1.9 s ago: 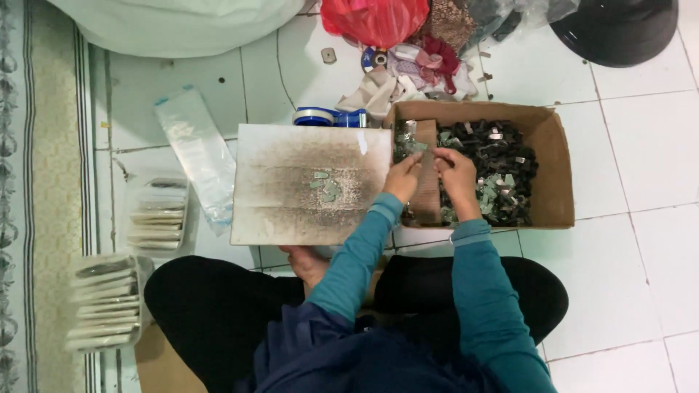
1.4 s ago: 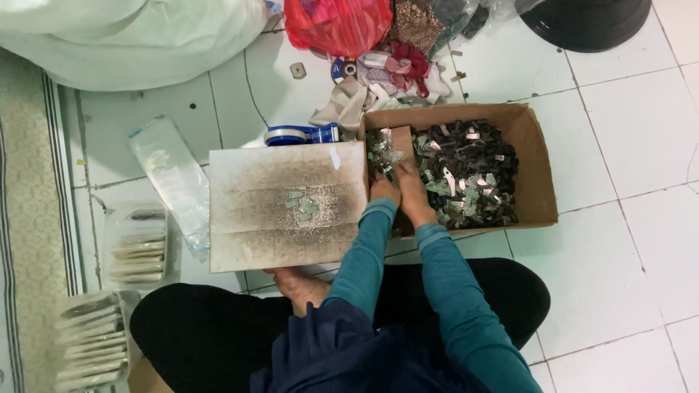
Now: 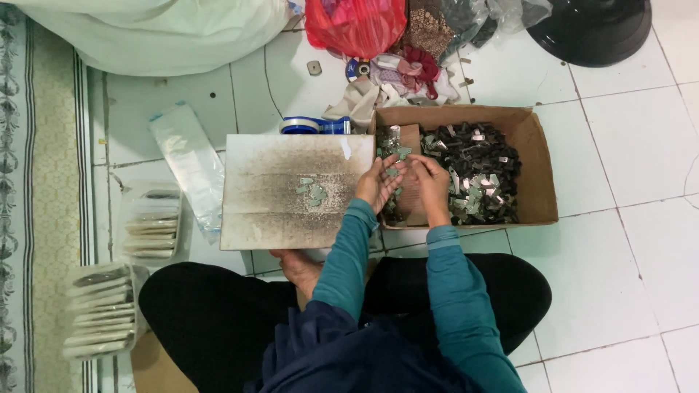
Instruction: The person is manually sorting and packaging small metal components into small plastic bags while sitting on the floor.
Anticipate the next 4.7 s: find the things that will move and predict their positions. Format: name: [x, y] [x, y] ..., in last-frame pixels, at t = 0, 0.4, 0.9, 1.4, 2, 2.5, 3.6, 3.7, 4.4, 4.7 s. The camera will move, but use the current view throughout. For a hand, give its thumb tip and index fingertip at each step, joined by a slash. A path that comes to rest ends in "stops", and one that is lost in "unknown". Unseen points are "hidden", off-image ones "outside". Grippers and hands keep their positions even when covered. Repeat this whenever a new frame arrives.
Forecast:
handful of small metal plates: [392, 171] [391, 174] [392, 175] [397, 175] [396, 174] [366, 178] hidden hidden hidden hidden
left hand: [375, 157]/[393, 154] [377, 159]/[393, 157] [376, 159]/[392, 156] [376, 159]/[395, 156] [394, 176]/[390, 156] [369, 181]/[363, 162] [408, 177]/[394, 168] [407, 175]/[393, 169] [391, 165]/[391, 159] [385, 162]/[399, 157]
right hand: [414, 163]/[409, 157] [394, 203]/[393, 196] [418, 170]/[416, 161] [412, 180]/[406, 174] [414, 174]/[415, 169] [373, 180]/[371, 173] [403, 196]/[402, 192] [397, 203]/[405, 190] [413, 186]/[415, 180] [406, 179]/[404, 169]

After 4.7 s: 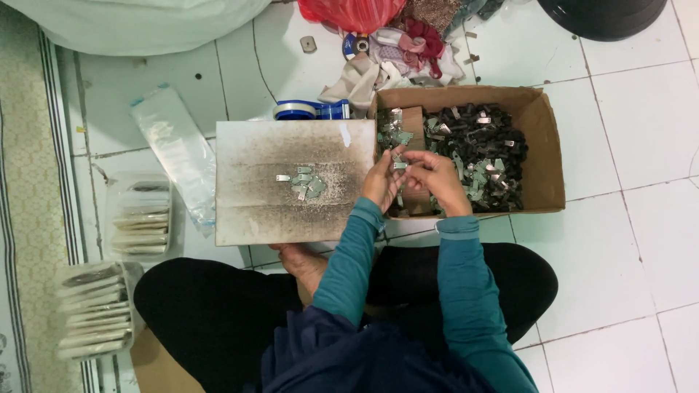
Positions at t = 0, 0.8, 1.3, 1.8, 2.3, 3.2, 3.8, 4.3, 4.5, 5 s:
handful of small metal plates: [399, 165] [400, 164] [398, 163] [355, 173] hidden hidden hidden hidden hidden hidden
handful of small metal plates: hidden hidden hidden hidden hidden hidden [405, 187] [398, 168] stops
left hand: [386, 150]/[401, 144] [389, 157]/[397, 144] [380, 150]/[398, 144] [336, 164]/[350, 151] [328, 154]/[334, 137] [407, 160]/[397, 155] [394, 153]/[391, 147] [385, 152]/[401, 149] [384, 155]/[398, 150] [392, 165]/[397, 149]
right hand: [409, 168]/[406, 157] [405, 189]/[406, 188] [421, 167]/[425, 163] [367, 170]/[368, 163] [381, 155]/[376, 148] [395, 181]/[403, 191] [411, 183]/[408, 177] [415, 170]/[411, 160] [406, 170]/[407, 161] [409, 175]/[408, 160]

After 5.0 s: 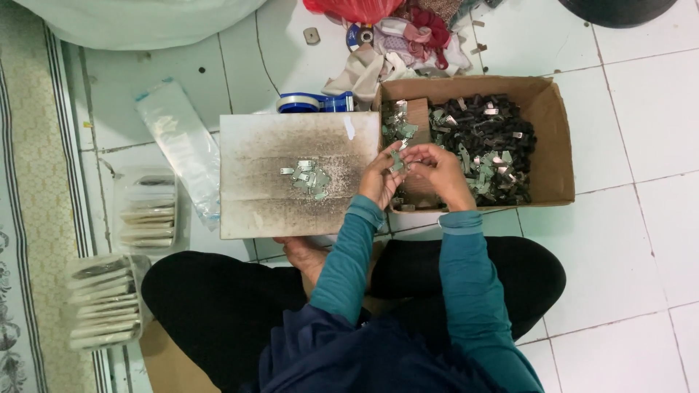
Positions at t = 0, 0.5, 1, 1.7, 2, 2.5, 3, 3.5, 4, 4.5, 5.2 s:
handful of small metal plates: [396, 162] [397, 162] [398, 163] [400, 163] [400, 163] [400, 163] [399, 165] [330, 176] hidden hidden hidden
left hand: [392, 158]/[397, 142] [393, 168]/[399, 144] [397, 174]/[400, 143] [397, 174]/[400, 144] [398, 174]/[400, 144] [398, 175]/[399, 143] [396, 177]/[398, 144] [321, 168]/[324, 153] [307, 176]/[303, 160] [218, 205]/[214, 190] [218, 194]/[217, 191]
right hand: [409, 168]/[408, 152] [418, 161]/[407, 149] [418, 162]/[408, 148] [417, 156]/[412, 142] [417, 156]/[414, 139] [413, 165]/[411, 141] [410, 163]/[411, 142] [334, 173]/[330, 160] [323, 170]/[307, 156] [228, 194]/[216, 200] [225, 186]/[235, 186]

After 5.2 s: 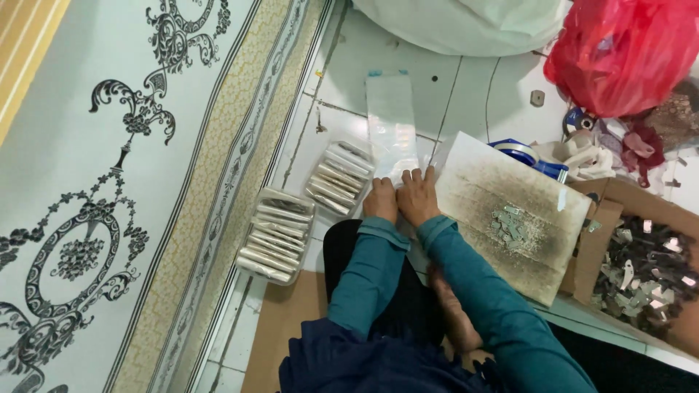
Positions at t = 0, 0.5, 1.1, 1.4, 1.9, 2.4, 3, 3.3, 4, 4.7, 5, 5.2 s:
small clear plastic bag: hidden [400, 161] [406, 212] [418, 272] [517, 282] [540, 270] [547, 286] [547, 268] [521, 238] [537, 241] stops
left hand: [385, 191]/[386, 188] [389, 193]/[389, 180] [382, 198]/[397, 217] [414, 239]/[416, 222] [498, 279]/[510, 268] [521, 247]/[523, 229] [546, 276]/[550, 244] [523, 273]/[558, 258] [501, 232]/[520, 211] [510, 231]/[527, 209] [510, 229]/[525, 207] [521, 233]/[537, 207]
right hand: [403, 189]/[407, 193] [401, 180]/[405, 184] [430, 243]/[436, 242] [439, 313]/[438, 305] [578, 266]/[593, 236] [568, 272]/[566, 267] [546, 280]/[547, 281] [562, 258]/[561, 258] [505, 231]/[512, 219] [566, 230]/[572, 221] stops

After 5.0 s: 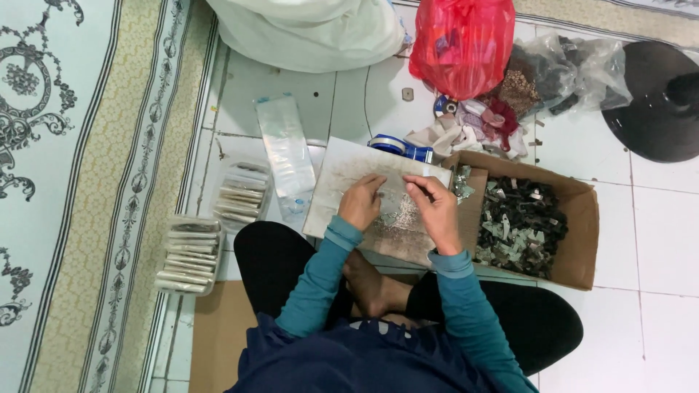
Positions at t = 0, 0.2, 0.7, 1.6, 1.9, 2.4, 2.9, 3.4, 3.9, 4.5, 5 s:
small clear plastic bag: [393, 201] [385, 198] [376, 214] [388, 223] [383, 218] [379, 214] [386, 211] [398, 210] [377, 202] [383, 203] [392, 198]
left hand: [377, 196]/[385, 176] [361, 194]/[371, 172] [359, 212]/[369, 193] [373, 217]/[380, 200] [369, 217]/[375, 199] [362, 212]/[375, 188] [367, 214]/[380, 183] [382, 206]/[393, 185] [356, 207]/[370, 174] [367, 205]/[374, 180] [371, 200]/[379, 173]
right hand: [406, 187]/[405, 178] [417, 187]/[414, 179] [393, 206]/[394, 201] [407, 213]/[408, 206] [399, 196]/[400, 190] [393, 199]/[396, 195] [400, 200]/[399, 196] [406, 198]/[409, 178] [390, 185]/[389, 180] [398, 191]/[400, 187] [416, 180]/[415, 174]

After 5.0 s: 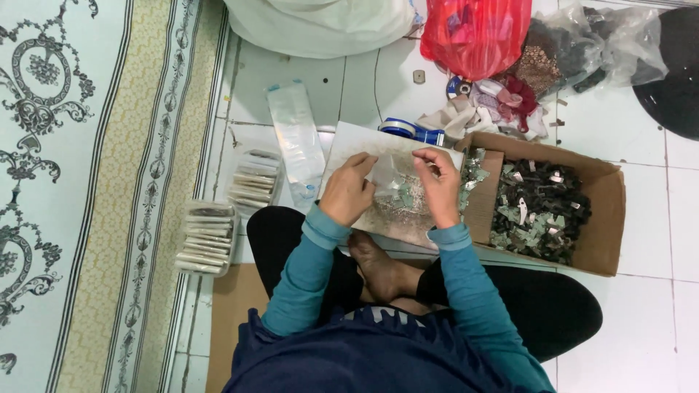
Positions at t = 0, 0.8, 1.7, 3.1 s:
right hand: [416, 160]/[415, 154] [413, 183]/[414, 179] [402, 186]/[404, 179] [391, 198]/[395, 188]

